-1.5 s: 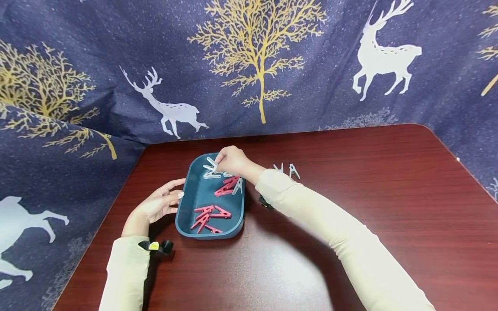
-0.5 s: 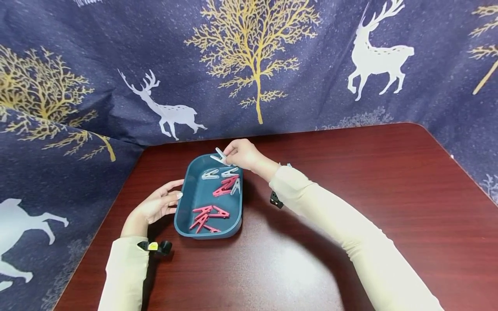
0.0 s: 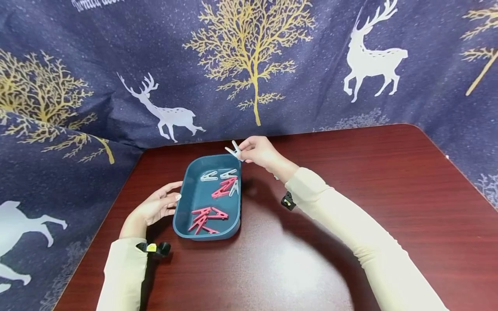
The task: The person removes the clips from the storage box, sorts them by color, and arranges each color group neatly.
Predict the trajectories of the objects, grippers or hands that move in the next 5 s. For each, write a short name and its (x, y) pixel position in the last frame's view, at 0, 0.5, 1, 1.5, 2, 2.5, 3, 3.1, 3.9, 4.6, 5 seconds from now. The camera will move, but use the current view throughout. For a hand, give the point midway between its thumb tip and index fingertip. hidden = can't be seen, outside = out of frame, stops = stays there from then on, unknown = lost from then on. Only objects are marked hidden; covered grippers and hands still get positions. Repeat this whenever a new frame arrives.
pale blue clothespin: (234, 151) (258, 147) (275, 146) (289, 149) (297, 154) (299, 162) (299, 168) stops
right hand: (237, 153) (261, 148) (277, 148) (292, 150) (299, 156) (301, 165) (300, 171) (300, 171) (300, 172) (298, 166) (292, 160)

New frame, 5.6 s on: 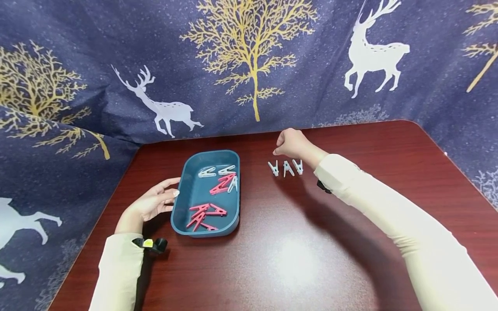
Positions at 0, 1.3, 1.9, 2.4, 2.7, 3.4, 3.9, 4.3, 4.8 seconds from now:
right hand: (276, 150) (230, 156) (222, 162) (219, 165) (218, 168) (218, 169) stops

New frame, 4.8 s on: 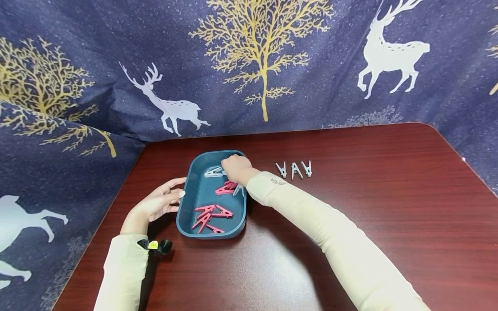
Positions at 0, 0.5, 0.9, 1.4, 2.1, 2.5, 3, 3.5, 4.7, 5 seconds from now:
pale blue clothespin: (224, 172) (223, 170) (223, 169) (221, 169) (223, 165) (230, 163) (238, 160) (251, 155) (285, 156) (291, 159)
right hand: (226, 172) (224, 172) (221, 169) (220, 170) (221, 164) (227, 161) (235, 156) (249, 153) (283, 153) (291, 155)

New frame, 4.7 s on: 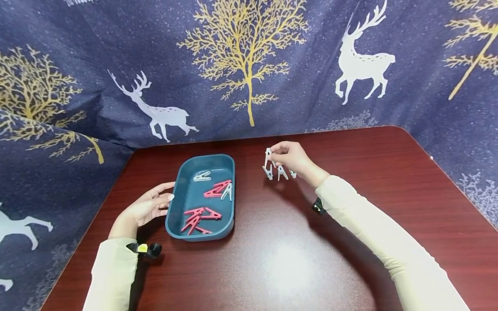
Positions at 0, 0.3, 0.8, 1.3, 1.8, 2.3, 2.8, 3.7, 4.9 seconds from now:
pale blue clothespin: (269, 157) (276, 160) (287, 163) (298, 163) (303, 168) stops
right hand: (268, 155) (275, 157) (286, 160) (297, 161) (304, 165) (304, 167) (303, 168) (302, 154) (255, 141)

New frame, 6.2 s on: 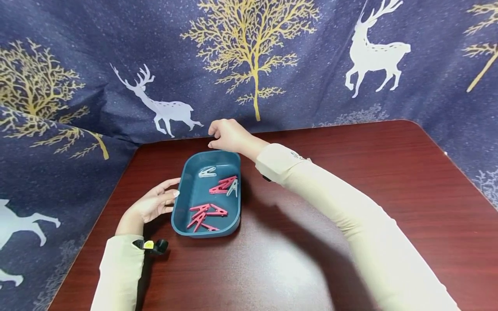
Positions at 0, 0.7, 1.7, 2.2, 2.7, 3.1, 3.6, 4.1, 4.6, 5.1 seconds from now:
right hand: (208, 140) (198, 155) (198, 169) (202, 173) (206, 174) (207, 174) (210, 174) (212, 174) (207, 169) (202, 163)

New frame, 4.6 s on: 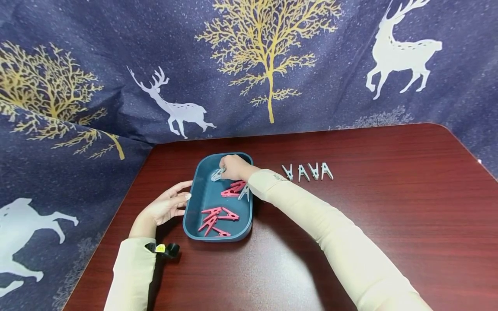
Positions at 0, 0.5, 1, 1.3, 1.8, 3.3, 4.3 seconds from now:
pale blue clothespin: (218, 174) (218, 171) (217, 168) (218, 166) (224, 161) (253, 162) (275, 171)
right hand: (219, 171) (214, 165) (214, 159) (216, 156) (223, 150) (252, 151) (276, 161)

